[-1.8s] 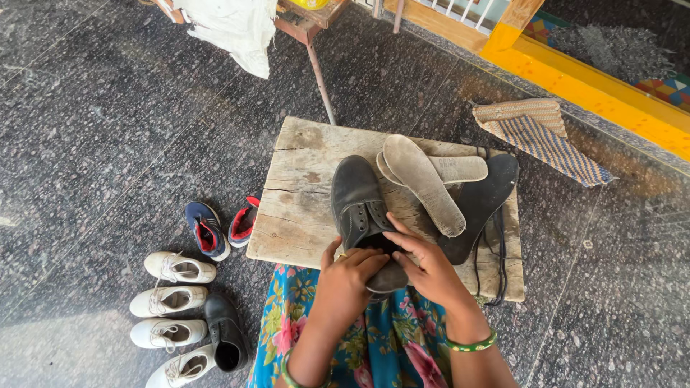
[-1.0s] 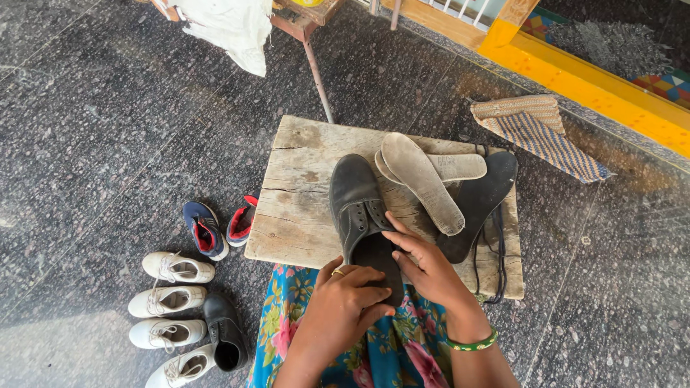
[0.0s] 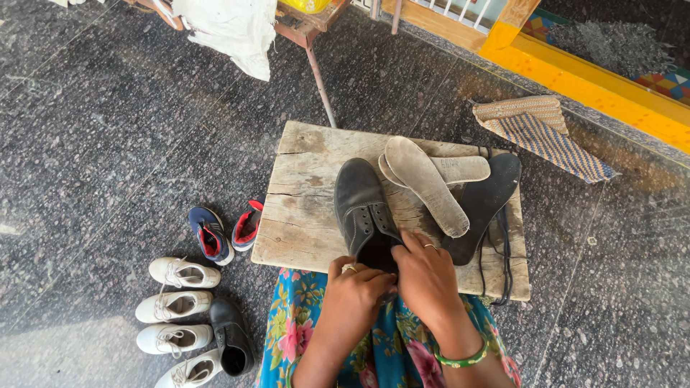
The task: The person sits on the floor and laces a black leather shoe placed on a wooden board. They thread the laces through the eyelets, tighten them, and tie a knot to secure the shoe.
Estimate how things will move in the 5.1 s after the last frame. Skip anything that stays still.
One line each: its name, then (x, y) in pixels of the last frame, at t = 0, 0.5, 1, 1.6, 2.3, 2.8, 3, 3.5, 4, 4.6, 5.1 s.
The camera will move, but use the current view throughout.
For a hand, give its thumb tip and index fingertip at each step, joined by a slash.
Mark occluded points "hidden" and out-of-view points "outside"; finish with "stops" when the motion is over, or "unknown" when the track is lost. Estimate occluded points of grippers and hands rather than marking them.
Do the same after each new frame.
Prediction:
left hand: (388, 291)/(391, 282) (397, 295)/(380, 288) (367, 247)/(359, 235) (368, 238)/(365, 224) (365, 241)/(369, 216) (362, 245)/(366, 219) (362, 250)/(367, 223) (354, 257)/(365, 225) (349, 253)/(363, 221) (349, 253)/(363, 220) (353, 248)/(353, 213)
right hand: (398, 273)/(400, 256) (393, 262)/(389, 257) (393, 251)/(389, 233) (388, 266)/(378, 261) (387, 272)/(379, 251) (375, 264)/(376, 262) (364, 246)/(364, 227) (354, 245)/(357, 239) (354, 239)/(356, 233) (351, 217)/(351, 211) (362, 240)/(359, 236)

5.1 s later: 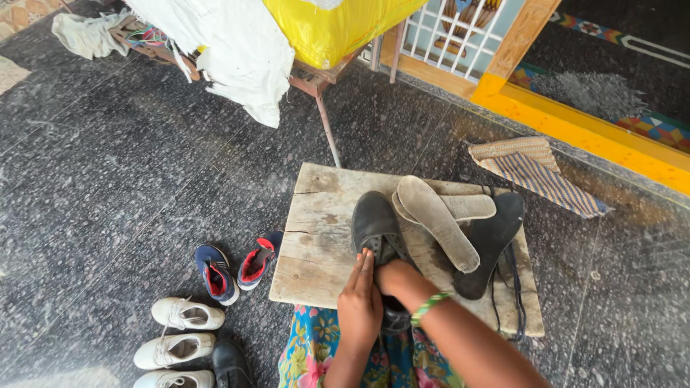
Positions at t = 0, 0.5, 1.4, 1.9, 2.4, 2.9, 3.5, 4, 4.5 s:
black leather shoe: (378, 244) (383, 247) (380, 245) (381, 247) (380, 247) (388, 245) (402, 271) (390, 291) (398, 307)
left hand: (368, 284)/(368, 250) (374, 272)/(373, 249) (373, 274)/(372, 250) (373, 274)/(372, 250) (372, 278)/(372, 254) (371, 274)/(372, 251) (379, 307)/(379, 282) (352, 279)/(373, 264) (350, 276)/(384, 272)
right hand: (372, 276)/(368, 272) (404, 300)/(397, 293) (384, 283)/(384, 282) (378, 276)/(378, 270) (371, 269)/(371, 253) (366, 271)/(368, 248) (384, 309)/(390, 306) (400, 330)/(392, 305) (395, 337)/(384, 305)

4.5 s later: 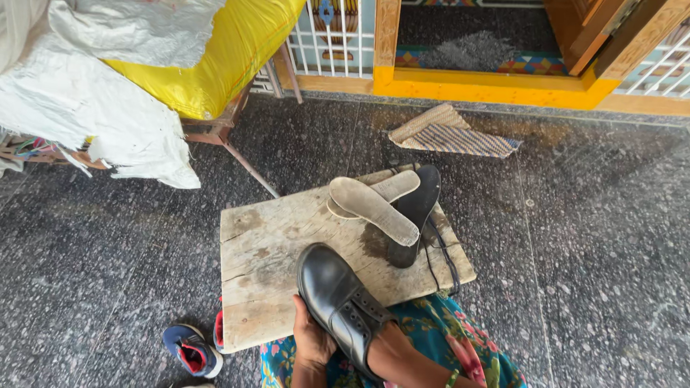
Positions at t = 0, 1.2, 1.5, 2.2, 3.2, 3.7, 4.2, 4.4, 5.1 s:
black leather shoe: (343, 305) (343, 306) (338, 305) (327, 301) (320, 297) (325, 297) (325, 297) (325, 299) (341, 271)
left hand: (294, 295)/(327, 277) (295, 297)/(327, 277) (295, 294)/(327, 276) (284, 293)/(323, 276) (278, 294)/(310, 272) (279, 296)/(313, 273) (279, 294)/(314, 270) (278, 296)/(312, 272) (328, 288)/(312, 266)
right hand: (342, 334)/(322, 309) (338, 336)/(322, 309) (326, 326)/(312, 300) (296, 296)/(294, 270) (360, 346)/(354, 343) (365, 356)/(366, 355) (380, 366)/(376, 368) (380, 367)/(375, 368) (379, 349)/(370, 315)

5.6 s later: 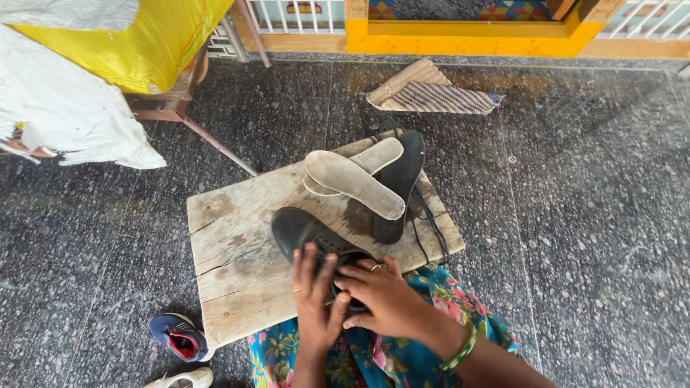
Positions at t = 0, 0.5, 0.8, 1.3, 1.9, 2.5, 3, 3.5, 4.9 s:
black leather shoe: (321, 249) (334, 259) (332, 260) (326, 259) (326, 259) (326, 259) (326, 259) (326, 259) (302, 251)
black shoelace: (433, 222) (432, 220) (448, 216) (382, 306) (401, 275) (389, 251) (406, 257) (357, 297) (334, 333)
left hand: (347, 290)/(331, 255) (350, 283)/(339, 257) (348, 285)/(337, 256) (369, 302)/(346, 267) (342, 312)/(339, 316) (213, 319)/(235, 322) (195, 330)/(205, 324) (167, 376)/(173, 366) (297, 264)/(291, 254)
right hand: (348, 323)/(339, 284) (432, 224)/(432, 218) (448, 206)/(449, 202) (390, 305)/(388, 303) (466, 240)/(467, 236) (524, 203)/(520, 199) (595, 207)/(590, 202) (625, 313)/(610, 323) (338, 266)/(313, 241)

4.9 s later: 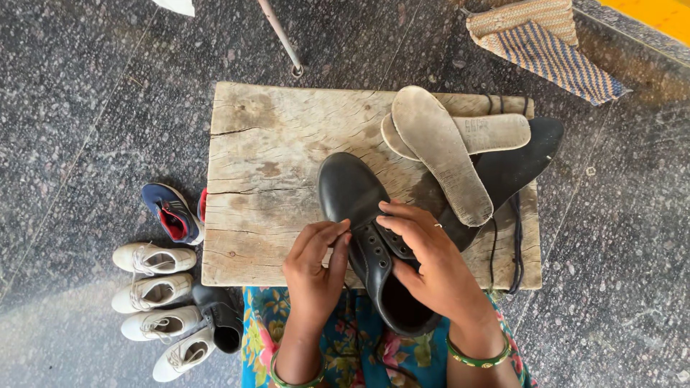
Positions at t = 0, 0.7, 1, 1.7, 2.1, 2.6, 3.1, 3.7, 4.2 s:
black leather shoe: (372, 239) (371, 260) (363, 264) (353, 277) (356, 283) (357, 282) (360, 279) (368, 280) (374, 283)
black shoelace: (367, 339) (338, 262) (337, 262) (352, 254) (349, 247) (355, 245) (359, 246) (399, 260) (499, 275)
left hand: (345, 236)/(343, 222) (344, 249)/(350, 234) (349, 248)/(351, 239) (347, 253)/(358, 244) (350, 255)/(352, 225) (350, 254)/(355, 232) (352, 254)/(357, 238) (345, 248)/(344, 234) (336, 255)/(338, 245)
right hand: (396, 259)/(382, 220) (405, 266)/(396, 241) (400, 287)/(404, 280) (388, 277)/(369, 255) (393, 274)/(364, 236) (374, 261)/(366, 233) (376, 254)/(367, 230) (444, 272)/(449, 260) (667, 306)/(676, 305)

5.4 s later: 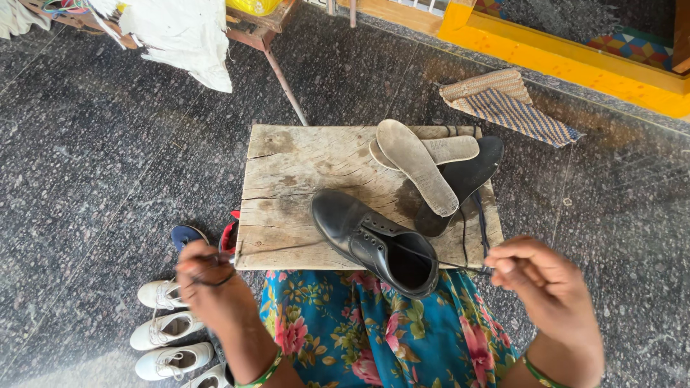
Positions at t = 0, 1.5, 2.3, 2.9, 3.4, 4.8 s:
black shoelace: (415, 254) (364, 238) (359, 216) (363, 214) (367, 215) (468, 242)
left hand: (182, 262)/(208, 252) (351, 232)/(343, 224) (355, 210)/(356, 205) (362, 210)/(362, 205) (361, 214)/(367, 206) (354, 216)/(357, 210)
right hand: (507, 266)/(497, 252) (394, 237)/(390, 219) (390, 223)/(391, 208) (402, 232)/(399, 233) (384, 228)/(387, 227) (624, 253)/(638, 257)

